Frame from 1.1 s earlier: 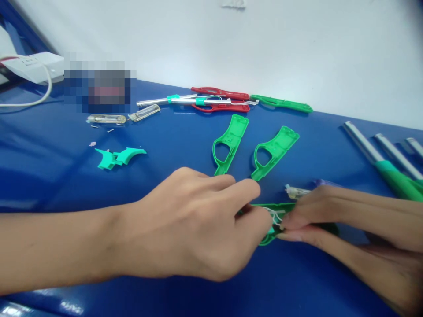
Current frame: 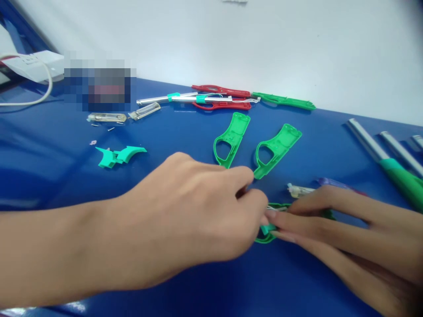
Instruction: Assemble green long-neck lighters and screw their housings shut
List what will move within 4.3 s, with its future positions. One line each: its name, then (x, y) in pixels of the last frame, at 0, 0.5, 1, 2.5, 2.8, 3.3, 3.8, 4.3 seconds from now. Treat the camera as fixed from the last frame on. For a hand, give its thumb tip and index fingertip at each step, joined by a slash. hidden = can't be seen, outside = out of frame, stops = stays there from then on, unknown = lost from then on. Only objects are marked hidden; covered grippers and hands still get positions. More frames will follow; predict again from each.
green lighter housing half: (281, 220) (280, 222) (280, 218) (296, 229) stops
metal lighter neck with white wires: (271, 209) (269, 209) (119, 196) (124, 188) (123, 187) (128, 184) (131, 182) (127, 180)
teal plastic trigger: (267, 229) (266, 224) (267, 220) stops
left hand: (232, 198)/(231, 216) (231, 209)/(230, 217) (223, 205)/(231, 217) (215, 194)/(242, 207) (225, 201)/(241, 208) (226, 194)/(244, 204) (216, 184)/(241, 205) (220, 198)/(237, 206)
right hand: (299, 230)/(263, 226) (301, 233)/(266, 223) (303, 227)/(268, 222) (290, 232)/(274, 214) (289, 231)/(273, 213) (291, 235)/(275, 214) (292, 234)/(274, 212) (293, 232)/(275, 216)

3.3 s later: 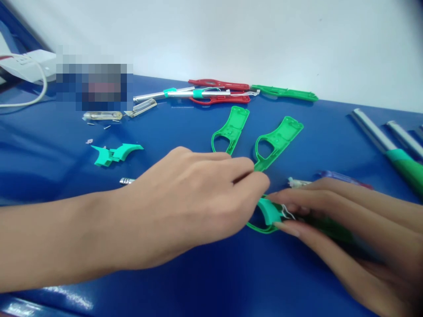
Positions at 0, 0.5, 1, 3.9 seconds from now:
green lighter housing half: (294, 219) (295, 218) (293, 217) (314, 210)
metal lighter neck with white wires: (127, 181) (130, 179) (126, 177) (286, 208)
left hand: (224, 188)/(243, 198) (214, 179)/(239, 199) (219, 192)/(236, 200) (252, 182)/(247, 208)

